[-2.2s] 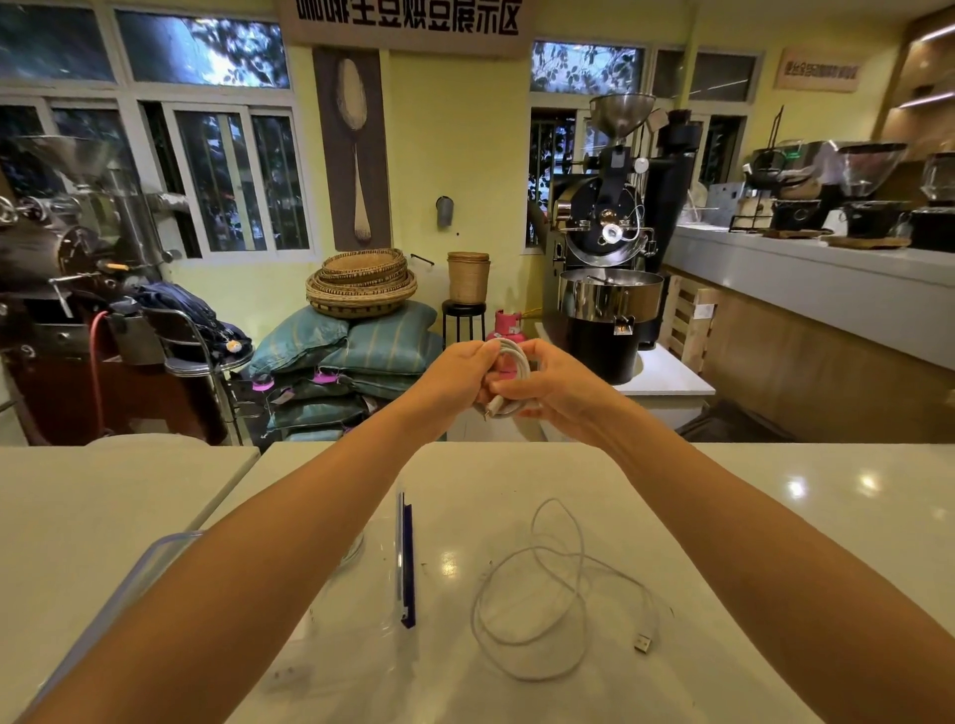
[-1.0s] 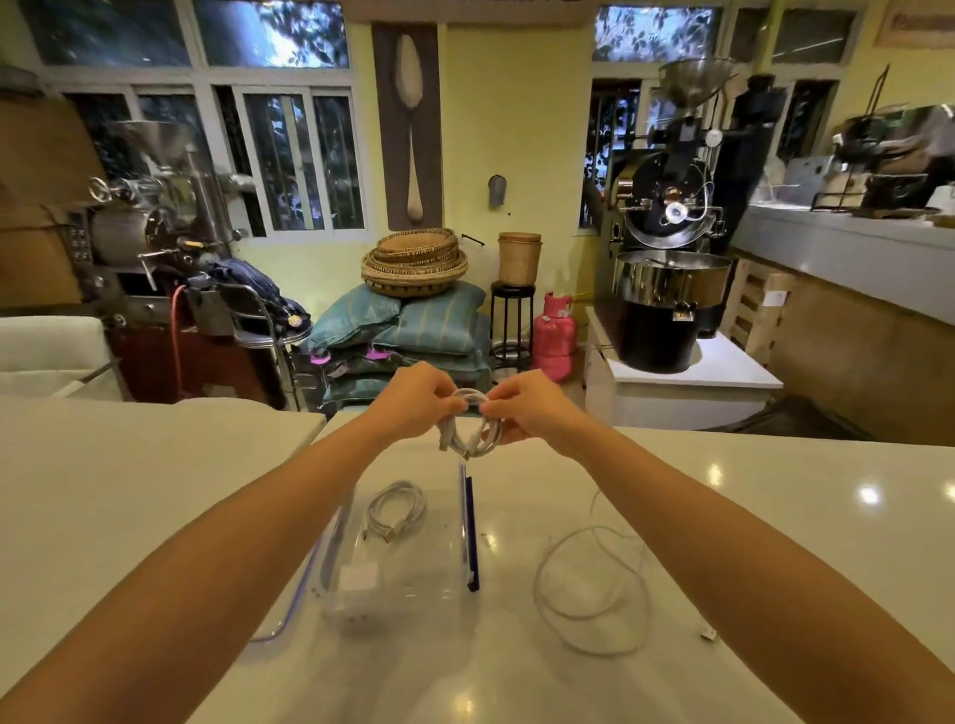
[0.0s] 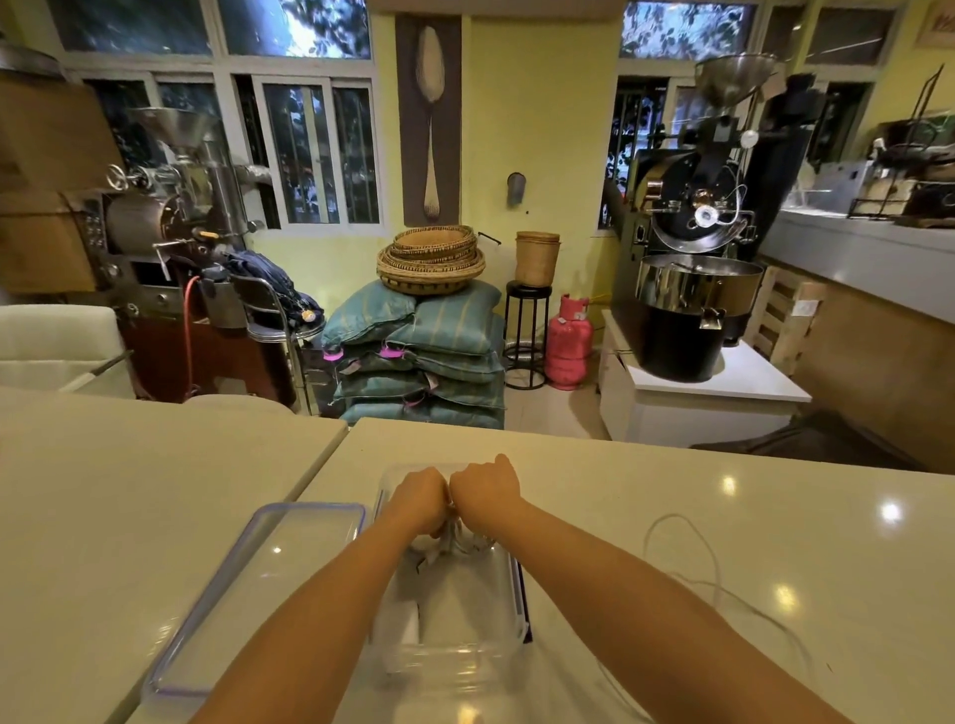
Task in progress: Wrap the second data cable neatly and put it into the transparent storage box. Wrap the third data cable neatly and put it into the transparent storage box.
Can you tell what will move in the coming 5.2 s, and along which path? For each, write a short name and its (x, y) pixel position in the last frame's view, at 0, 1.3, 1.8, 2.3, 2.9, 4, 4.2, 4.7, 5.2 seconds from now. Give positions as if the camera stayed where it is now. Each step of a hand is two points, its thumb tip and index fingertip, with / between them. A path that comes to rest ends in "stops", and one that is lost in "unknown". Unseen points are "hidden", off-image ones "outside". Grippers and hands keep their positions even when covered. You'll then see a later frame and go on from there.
white data cable: (455, 537) (500, 546) stops
white data cable: (698, 585) (698, 585) (698, 585) (696, 648) (750, 646) (839, 523) (837, 523) (841, 595) outside
left hand: (442, 512)/(440, 512) (535, 461)/(532, 466) (721, 536)/(721, 540) (740, 620)/(745, 617) (772, 502)/(780, 548) (785, 263)/(859, 294) (809, 255)/(873, 270) (724, 269)/(745, 287) (723, 365)/(743, 407)
right hand: (465, 501)/(468, 493) (572, 466)/(569, 445) (751, 553)/(735, 526) (799, 633)/(816, 641) (779, 512)/(762, 513) (731, 371)/(728, 364) (721, 364)/(718, 377) (688, 412)/(658, 429) (742, 347)/(749, 346)

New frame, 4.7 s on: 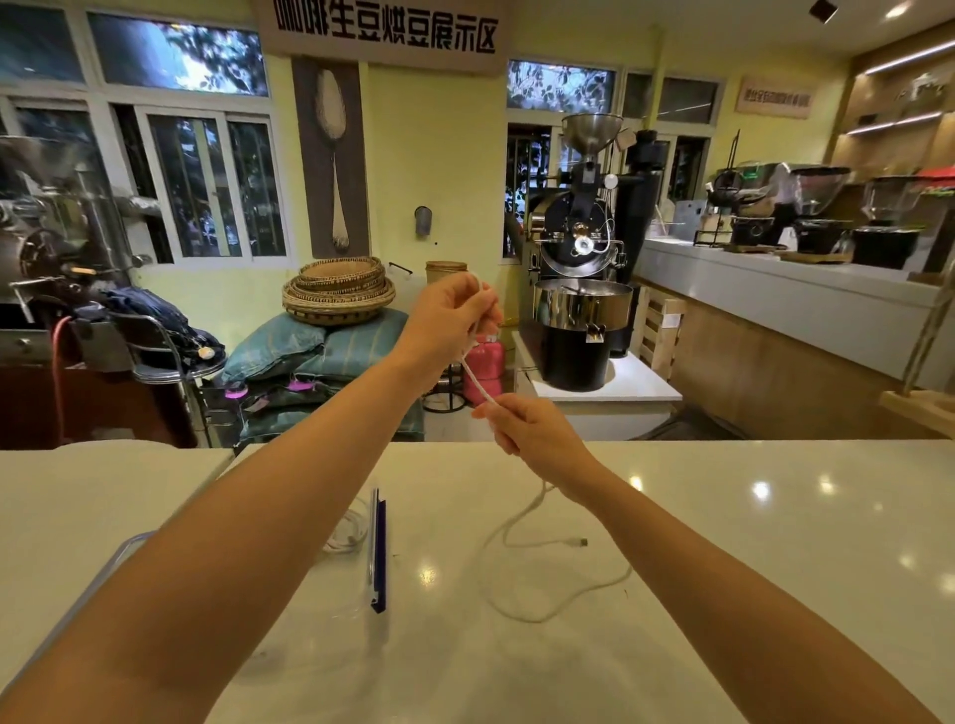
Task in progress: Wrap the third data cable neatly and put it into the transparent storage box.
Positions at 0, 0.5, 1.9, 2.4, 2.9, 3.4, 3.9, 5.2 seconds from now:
white data cable: (534, 500) (606, 410) (553, 397) (512, 425) (517, 388) (463, 372) (494, 384) (450, 407)
left hand: (493, 290)/(499, 302) (503, 360)/(510, 389) (490, 389)/(482, 419) (512, 359)/(508, 385) (520, 311)/(525, 336) (474, 288)/(484, 305) (485, 358)/(479, 386) (474, 328)/(476, 342)
right hand: (485, 398)/(467, 414) (508, 345)/(521, 345) (522, 376)/(521, 380) (511, 365)/(513, 383) (497, 360)/(490, 366) (454, 411)/(441, 431) (495, 369)/(496, 382) (443, 437)/(442, 460)

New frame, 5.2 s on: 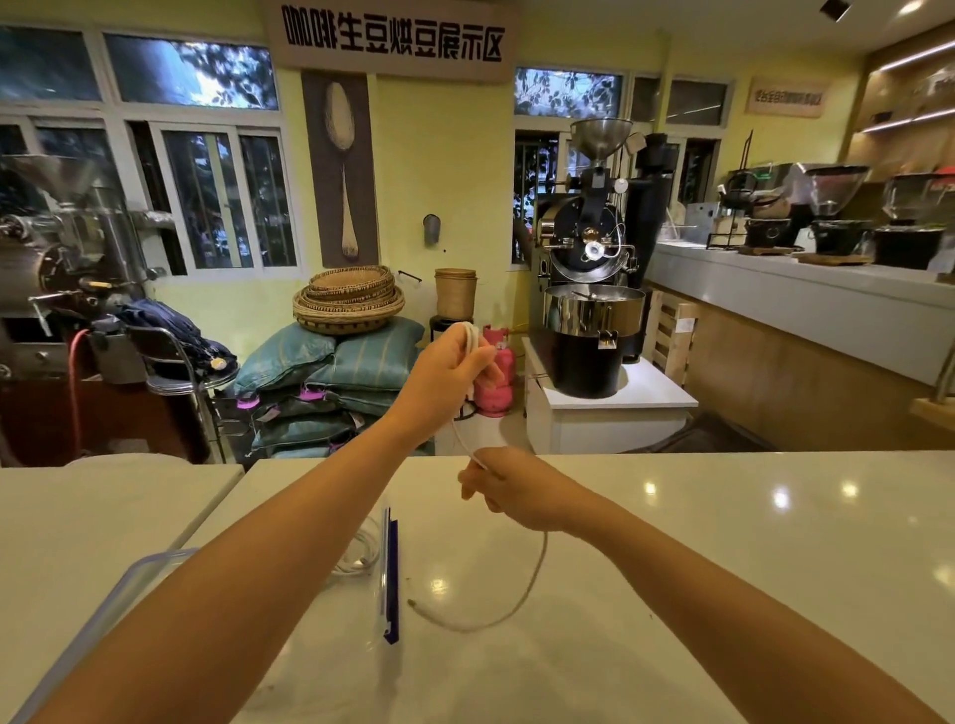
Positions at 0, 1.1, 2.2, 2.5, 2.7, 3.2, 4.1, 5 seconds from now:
white data cable: (464, 425) (525, 399) (503, 432) (510, 417) (513, 409) (497, 418) (478, 417) (471, 418)
left hand: (488, 343)/(491, 358) (535, 351)/(551, 379) (509, 417)/(512, 442) (500, 375)/(517, 403) (500, 367)/(514, 395) (487, 379)/(496, 399) (471, 378)/(493, 404) (466, 382)/(487, 406)
right hand: (457, 459)/(457, 483) (502, 420)/(506, 439) (544, 359)/(542, 362) (513, 384)/(501, 394) (501, 385)/(490, 392) (506, 386)/(497, 393) (468, 418)/(458, 414) (469, 405)/(469, 414)

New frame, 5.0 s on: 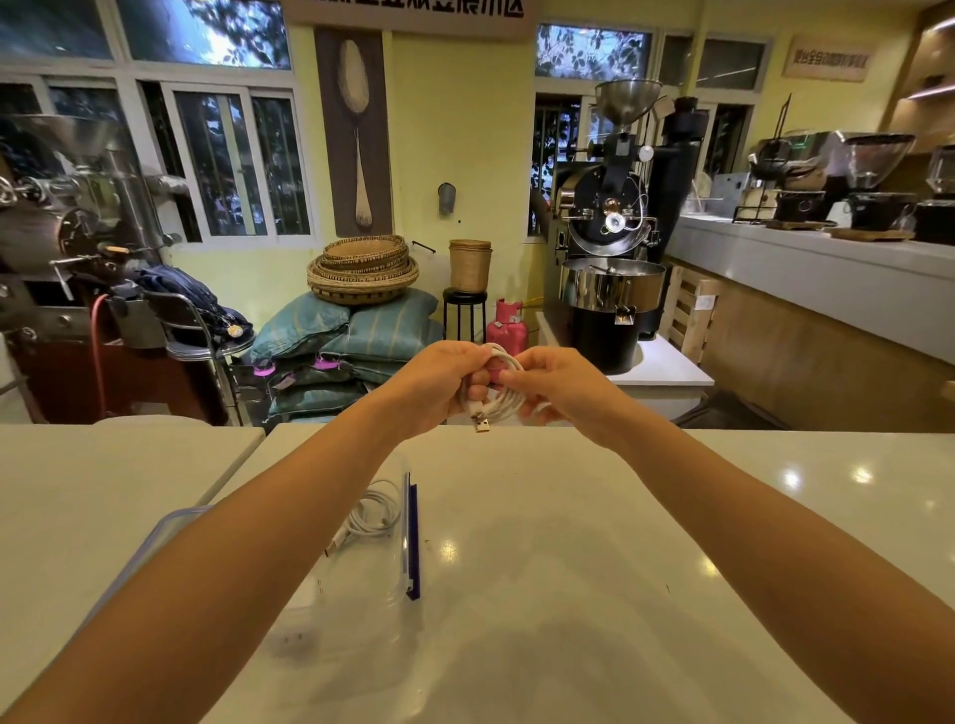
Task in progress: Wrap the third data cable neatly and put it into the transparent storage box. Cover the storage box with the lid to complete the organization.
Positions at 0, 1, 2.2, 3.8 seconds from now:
white data cable: (497, 384) (469, 393) (367, 449) (358, 575)
left hand: (492, 347)/(513, 372) (471, 372)/(473, 378) (361, 442)/(358, 443) (342, 569)/(335, 559)
right hand: (494, 371)/(495, 380) (475, 381)/(470, 396) (377, 442)/(378, 439) (377, 557)/(381, 543)

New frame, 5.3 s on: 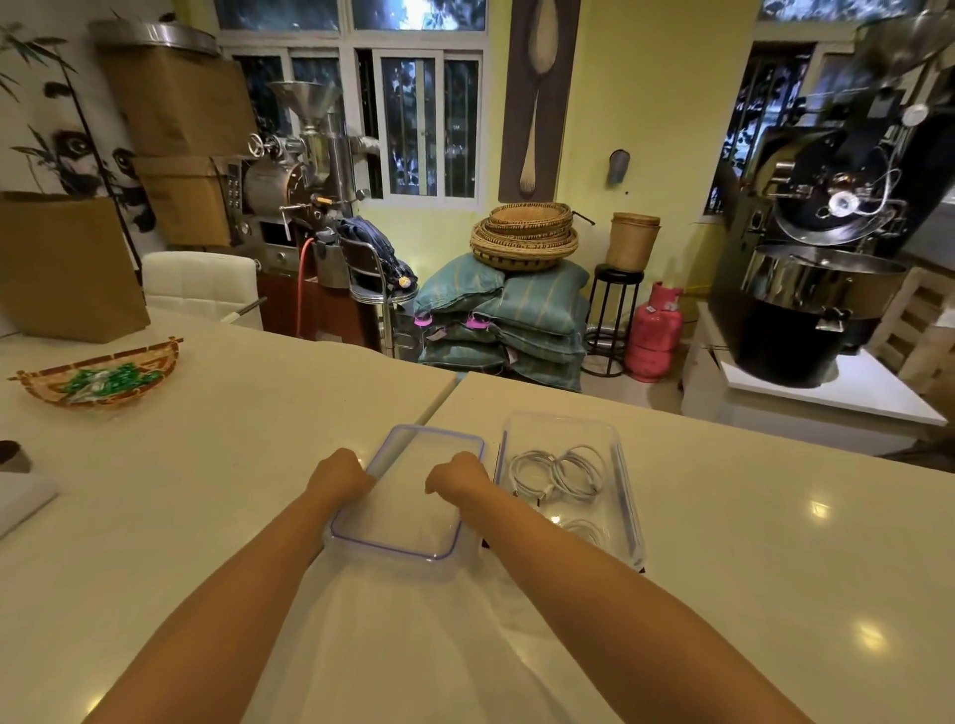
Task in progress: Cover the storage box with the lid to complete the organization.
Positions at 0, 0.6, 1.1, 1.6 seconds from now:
clear lid with blue rim: (409, 490) (507, 444) (573, 482) (572, 484)
left hand: (371, 478)/(356, 492) (455, 428)/(433, 436) (509, 457)/(491, 462) (513, 461)/(489, 468)
right hand: (432, 487)/(445, 483) (540, 439)/(545, 430) (601, 474)/(609, 464) (597, 475)/(606, 467)

